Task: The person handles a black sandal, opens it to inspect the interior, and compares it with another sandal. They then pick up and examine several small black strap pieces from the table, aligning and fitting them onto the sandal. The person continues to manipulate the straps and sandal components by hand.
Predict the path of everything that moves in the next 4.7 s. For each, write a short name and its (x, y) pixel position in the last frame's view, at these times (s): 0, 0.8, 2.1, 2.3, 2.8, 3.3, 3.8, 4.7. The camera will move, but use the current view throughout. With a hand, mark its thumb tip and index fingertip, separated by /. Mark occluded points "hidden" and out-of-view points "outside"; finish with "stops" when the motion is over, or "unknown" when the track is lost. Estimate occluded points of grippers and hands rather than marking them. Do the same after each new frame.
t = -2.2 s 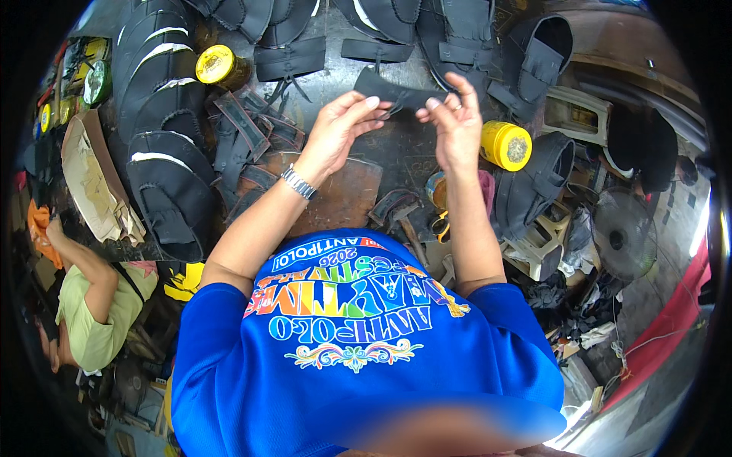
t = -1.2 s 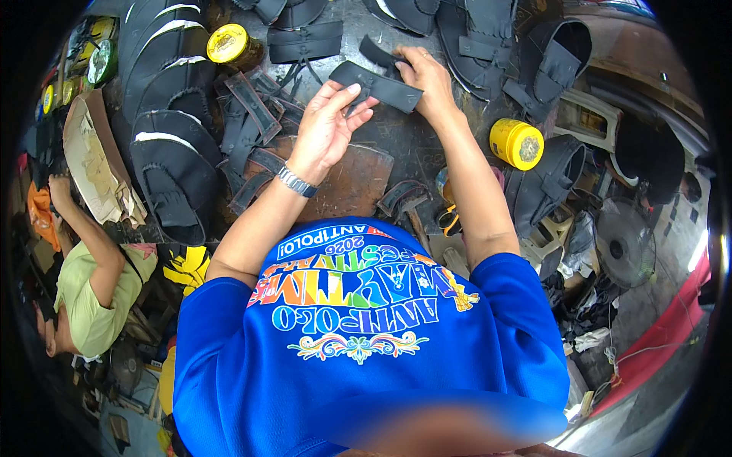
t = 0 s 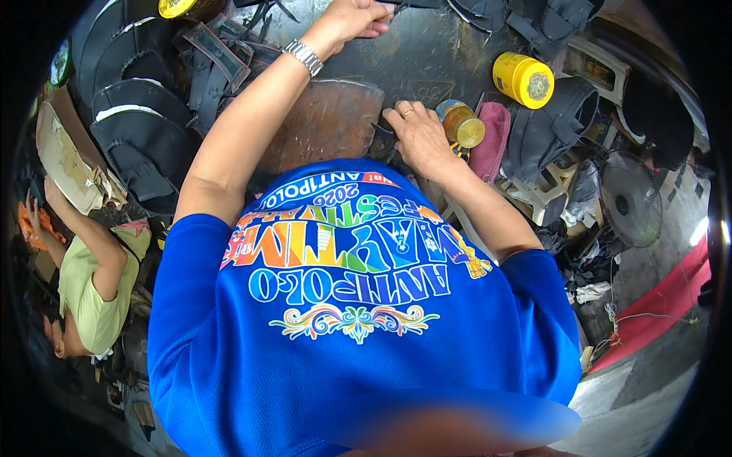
black strap piece with laces: (403, 3) (361, 40) outside stops
black sandal upper: (563, 16) (563, 16) (563, 16) (563, 16) (563, 16) outside (562, 4) (563, 15)
black fringed strap with laces: (531, 34) (531, 34) (531, 34) (531, 34) (518, 24) (525, 35) stops
left hand: (383, 12)/(385, 16) (386, 42)/(390, 16) outside outside (343, 13)/outside (371, 76)/(383, 50) (366, 102)/(379, 80) (444, 70)/(454, 58)
right hand: (403, 140)/(387, 116) (402, 39)/outside (410, 18)/(422, 5) (422, 16)/(429, 9) (520, 26)/(527, 13) outside outside outside

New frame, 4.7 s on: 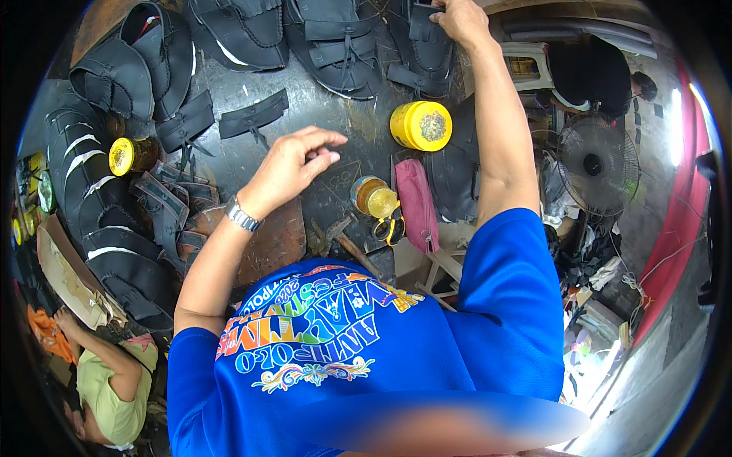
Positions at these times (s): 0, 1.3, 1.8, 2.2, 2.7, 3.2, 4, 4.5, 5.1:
black sandal upper: (427, 40) (274, 172) (255, 269) (262, 325) (269, 332) (273, 326) (275, 318) stops
black fringed strap with laces: (415, 80) (419, 74) (398, 168) (284, 312) (291, 313) (291, 306) (291, 294) stops
left hand: (333, 158)/(339, 142) (238, 174)/(265, 159) (235, 242)/(251, 222) (238, 283)/(263, 277) (250, 297)/(270, 290) (257, 293)/(275, 282) (261, 286)/(280, 277) stops
right hand: (434, 18)/(437, 9) (416, 70)/(420, 61) (416, 170)/(403, 135) (289, 302)/(289, 297) (292, 303)/(296, 298) (291, 295)/(296, 292) (290, 286)/(297, 283) stops

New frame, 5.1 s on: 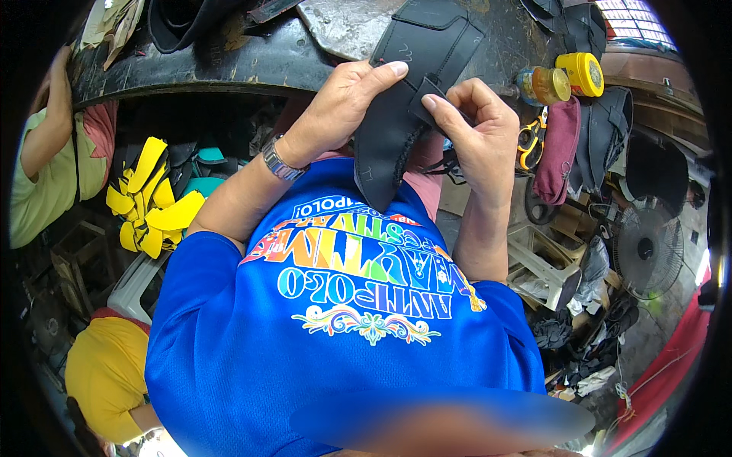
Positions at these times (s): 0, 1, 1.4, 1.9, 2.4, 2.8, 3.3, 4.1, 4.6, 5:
black sandal upper: (409, 94) (409, 95) (406, 98) (401, 100) (397, 95) (373, 84) (355, 88) (335, 93) (321, 99) (319, 102)
black fringed strap with laces: (435, 105) (434, 106) (432, 107) (425, 107) (421, 110) (400, 107) (375, 99) (352, 96) (327, 97) (325, 96)
left hand: (401, 66)/(414, 94) (410, 66)/(410, 91) (407, 67)/(410, 92) (400, 79)/(406, 92) (398, 106)/(400, 93) (360, 93)/(367, 80) (342, 93)/(347, 74) (293, 88)/(304, 69) (269, 91)/(300, 75) (263, 91)/(294, 81)
right hand: (428, 102)/(446, 113) (428, 102)/(445, 110) (425, 104)/(443, 114) (419, 104)/(435, 112) (417, 107)/(430, 112) (430, 124)/(440, 123) (402, 100)/(411, 100) (393, 87)/(395, 78) (370, 86)/(379, 65) (366, 86)/(388, 40)

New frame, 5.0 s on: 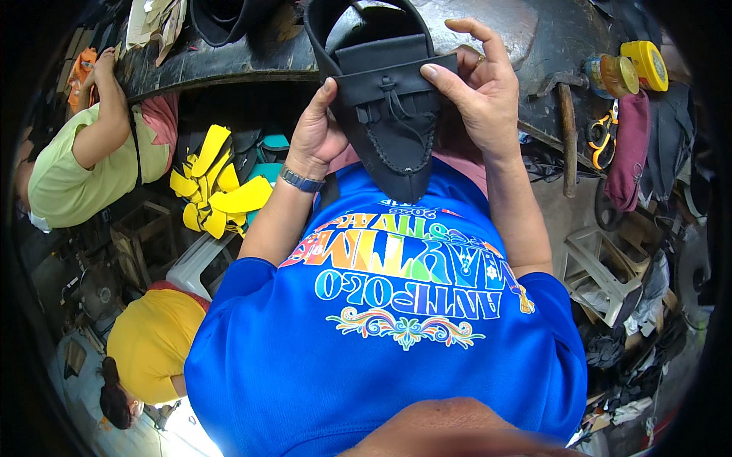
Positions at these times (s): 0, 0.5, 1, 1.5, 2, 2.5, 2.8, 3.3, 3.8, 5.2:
black sandal upper: (381, 89) (374, 85) (373, 99) (347, 98) (364, 95) (364, 94) (362, 94) (359, 98) stops
black fringed strap with laces: (387, 82) (374, 84) (369, 101) (347, 112) (355, 102) (354, 99) (354, 99) (348, 98) (344, 98) (349, 87)
left hand: (322, 79)/(355, 68) (315, 69)/(306, 47) (378, 92)/(370, 74) (349, 104)/(345, 88) (354, 95)/(346, 88) (363, 85)/(354, 72) (365, 78)/(355, 58) (359, 73)/(359, 59) (352, 71)/(353, 59) (367, 90)/(367, 70)
right hand: (428, 72)/(446, 24) (411, 75)/(427, 26) (423, 63)/(437, 16) (390, 76)/(387, 67) (388, 79)/(400, 63) (391, 79)/(396, 61) (391, 77)/(396, 61) (401, 61)/(386, 48) (379, 104)/(406, 43) (386, 90)/(391, 89)

